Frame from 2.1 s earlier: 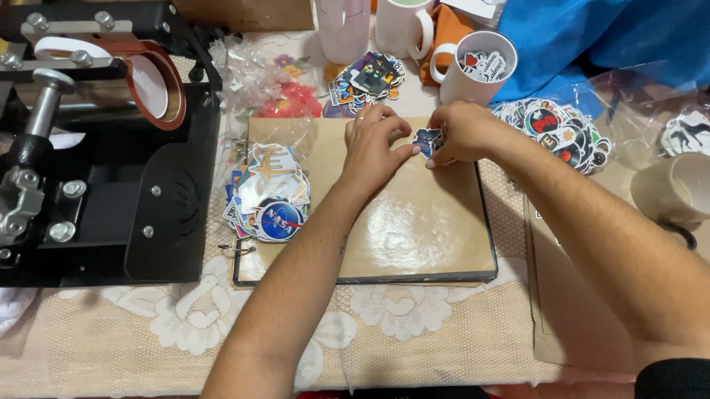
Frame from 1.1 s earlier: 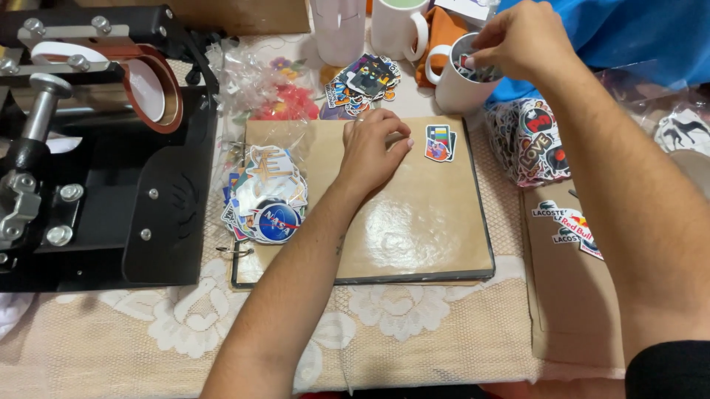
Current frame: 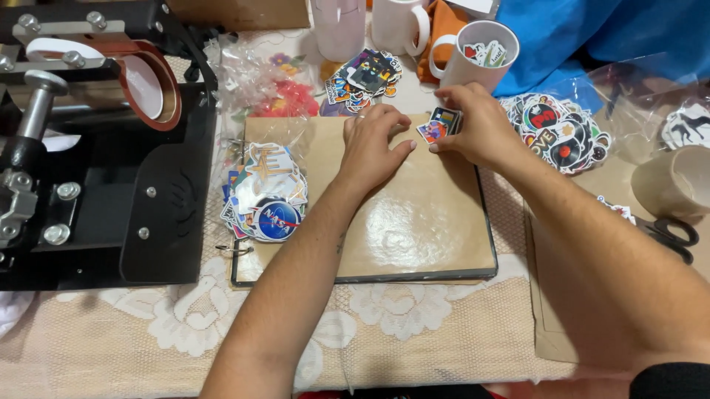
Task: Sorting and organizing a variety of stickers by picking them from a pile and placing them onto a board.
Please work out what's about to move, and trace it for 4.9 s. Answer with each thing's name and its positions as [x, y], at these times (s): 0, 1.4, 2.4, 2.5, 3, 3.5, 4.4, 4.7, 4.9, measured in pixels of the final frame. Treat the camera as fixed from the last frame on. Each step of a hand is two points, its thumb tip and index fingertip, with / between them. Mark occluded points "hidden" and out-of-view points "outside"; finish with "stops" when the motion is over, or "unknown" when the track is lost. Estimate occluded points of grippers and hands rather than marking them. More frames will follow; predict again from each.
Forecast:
colourful rectangular stickers: [440, 126] [476, 64] stops
clear bag of stickers with LOVE and record designs: [558, 133] [558, 133] [550, 136] [552, 133] [553, 135] [554, 137] [548, 140] [543, 143] [542, 141]
handful of assorted stickers: hidden hidden hidden hidden [592, 97] [594, 101] [598, 103] [613, 99] [619, 98]
teal and white sticker: hidden hidden hidden hidden [592, 89] [593, 93] [590, 106] [624, 88] [637, 86]
right hand: [432, 152]/[434, 94] [642, 91]/[652, 118] [579, 113]/[581, 117] [588, 104]/[591, 103] [587, 112]/[589, 111] [585, 120]/[584, 121] [594, 123]/[599, 124] [620, 113]/[619, 114] [625, 112]/[621, 111]

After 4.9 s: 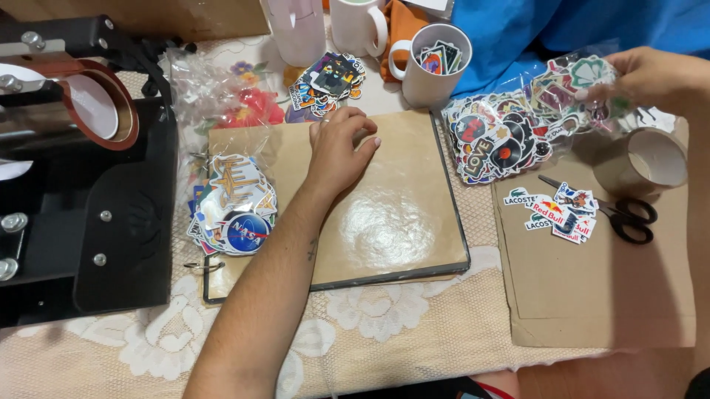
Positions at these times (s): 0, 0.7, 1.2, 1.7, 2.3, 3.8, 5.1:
handful of assorted stickers: [575, 85] [555, 101] [594, 88] [634, 40] [345, 186] [347, 196] [356, 199]
white sticker with black lettering and red heart: hidden hidden hidden hidden hidden [459, 33] [433, 62]
teal and white sticker: [590, 73] [558, 93] [606, 69] [510, 112] [355, 180] [354, 204] [406, 149]
left hand: [378, 140]/[374, 134] [376, 140]/[374, 134] [377, 140]/[375, 133] [379, 117]/[372, 108] [349, 191]/[346, 189] [352, 202]/[354, 195] [365, 213]/[358, 194]
right hand: [582, 99]/[578, 98] [546, 121]/[558, 114] [592, 97]/[599, 85] [568, 79]/[596, 38] [350, 206]/[359, 156] [453, 36]/[455, 34] [419, 149]/[413, 132]

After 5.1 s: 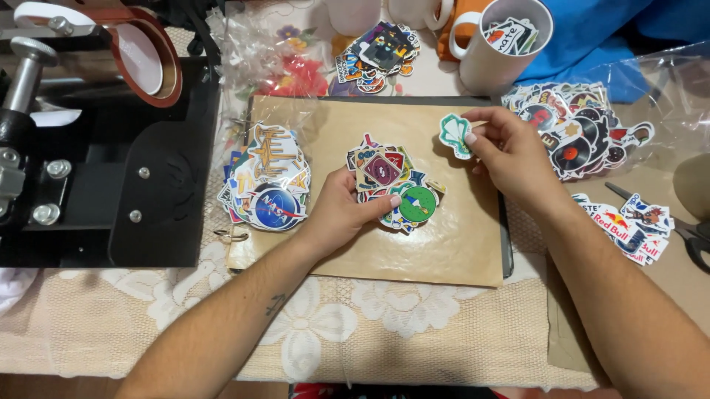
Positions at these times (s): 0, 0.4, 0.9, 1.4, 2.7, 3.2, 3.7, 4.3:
handful of assorted stickers: [393, 184] [388, 181] [383, 180] stops
round green sticker: [417, 204] [413, 202] [411, 199] [411, 195] [451, 149] [478, 135] stops
Bart Simpson sticker: hidden hidden hidden [440, 185] [414, 192] [406, 193] [456, 128] [470, 130]
teal and white leaf-pattern sticker: hidden hidden hidden hidden [398, 182] [399, 178] [397, 181] [412, 177]
purple Uno card sticker: [380, 171] [376, 168] [374, 166] [371, 164] [370, 168] [367, 165] [366, 164] [372, 169]
left hand: [400, 200]/[394, 178] [400, 203]/[393, 179] [403, 202]/[396, 179] [401, 198]/[392, 175] [396, 193]/[396, 181] [397, 186]/[388, 174] [396, 187]/[390, 176] [399, 191]/[393, 181]
right hand: [469, 137]/[464, 117] [437, 185]/[422, 163] [433, 195]/[432, 179] [437, 200]/[440, 173] [456, 135]/[456, 129] [418, 184]/[425, 161] [471, 122]/[477, 106] [415, 176]/[418, 160]

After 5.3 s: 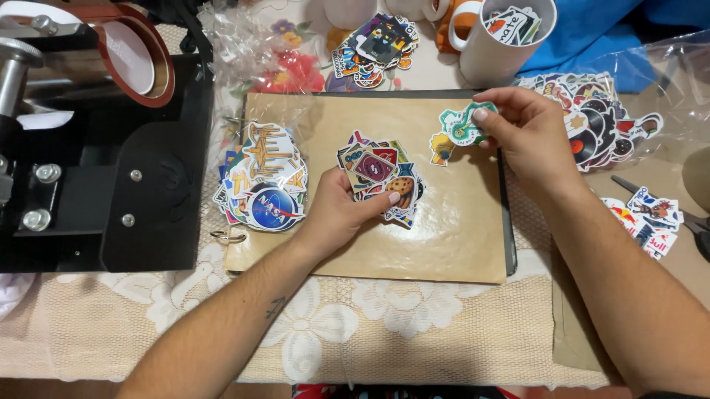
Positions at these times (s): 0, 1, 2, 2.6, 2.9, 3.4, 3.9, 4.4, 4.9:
cookie sticker: [401, 191] [422, 168] hidden [470, 119] stops
small grey sticker: hidden [402, 197] [405, 198] [415, 176] [415, 185] [496, 180] [634, 227] [619, 220] [619, 220]
right hand: [473, 113]/[475, 95] [432, 158]/[428, 144] [435, 150]/[446, 124] [418, 181]/[414, 161] [415, 188]/[413, 169] [513, 174]/[502, 165] [642, 218]/[641, 211] [481, 211]/[490, 190] [417, 181]/[420, 172]

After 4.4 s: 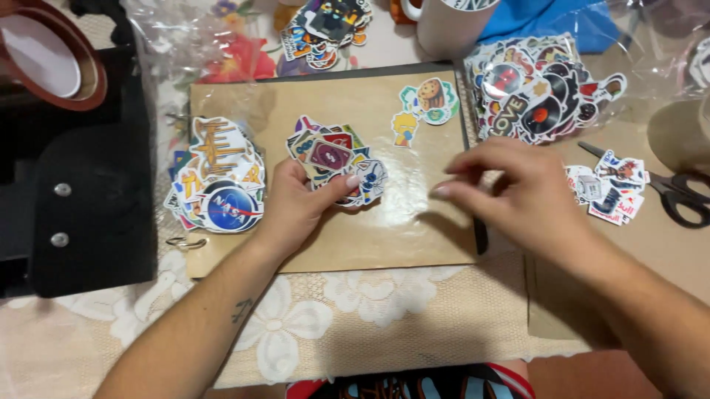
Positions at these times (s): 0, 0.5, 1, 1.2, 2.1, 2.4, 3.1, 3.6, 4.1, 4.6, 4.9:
handful of assorted stickers: [336, 163] [337, 161] [334, 160] [337, 161] [340, 162] [338, 162] [336, 161] [336, 162] [336, 160] [353, 170] [347, 166]
blue and white cartoon sticker: [369, 178] [372, 172] [369, 165] [369, 166] [408, 95] [408, 95] hidden hidden hidden hidden hidden
yellow and blue sticker: hidden hidden hidden hidden [377, 146] [424, 98] [403, 100] hidden hidden hidden hidden
blue and red patterned sticker: hidden hidden hidden hidden hidden [366, 170] [364, 168] [365, 167] [409, 117] hidden hidden
purple Uno card sticker: [330, 156] [329, 155] [329, 154] [332, 157] [333, 156] [332, 157] [330, 156] [331, 156] [330, 152] [352, 149] [371, 128]
left hand: [357, 179]/[355, 167] [359, 175]/[351, 163] [365, 182]/[355, 164] [362, 185]/[353, 164] [367, 191]/[358, 170] [366, 191]/[357, 171] [363, 190]/[359, 171] [366, 189]/[357, 172] [365, 185]/[356, 168] [365, 191]/[356, 164] [362, 191]/[342, 133]
right hand: [444, 191]/[451, 168] [379, 164]/[381, 154] [374, 160]/[381, 138] [377, 160]/[381, 155] [375, 150]/[378, 139] [424, 95]/[424, 76] [418, 121]/[420, 128] [376, 151]/[382, 119] [412, 114]/[416, 92] [350, 159]/[357, 133] [368, 136]/[367, 126]

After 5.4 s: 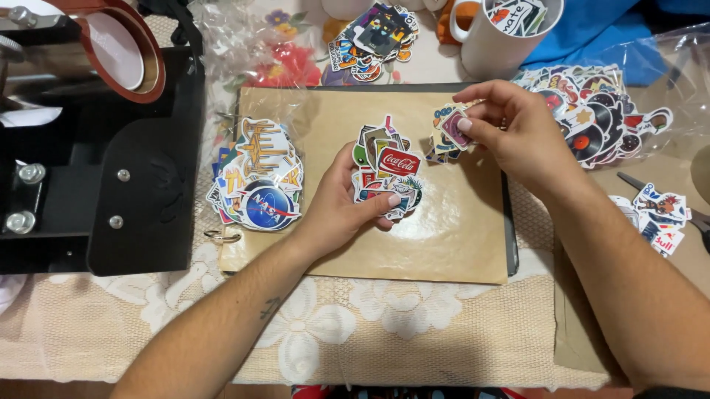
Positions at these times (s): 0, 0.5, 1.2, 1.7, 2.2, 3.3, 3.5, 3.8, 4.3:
handful of assorted stickers: [386, 173] [387, 171] [389, 175] [392, 178] [392, 189] stops
red Coca-Cola sticker: [398, 162] [400, 162] [411, 154] [438, 120] stops
olive drink sticker with yellow label: hidden hidden [388, 157] [395, 160] [434, 136] [468, 133] [462, 131] [467, 132] [470, 134]
left hand: [398, 200]/[383, 146] [398, 199]/[385, 148] [401, 203]/[392, 157] [403, 207]/[397, 165] [402, 209]/[399, 172] stops
right hand: [456, 128]/[456, 101] [464, 138]/[447, 126] [415, 168]/[417, 147] [413, 159]/[422, 120] [434, 140]/[439, 122] [467, 132]/[467, 118] [465, 131]/[465, 115] [471, 134]/[474, 116] [478, 135]/[473, 106]

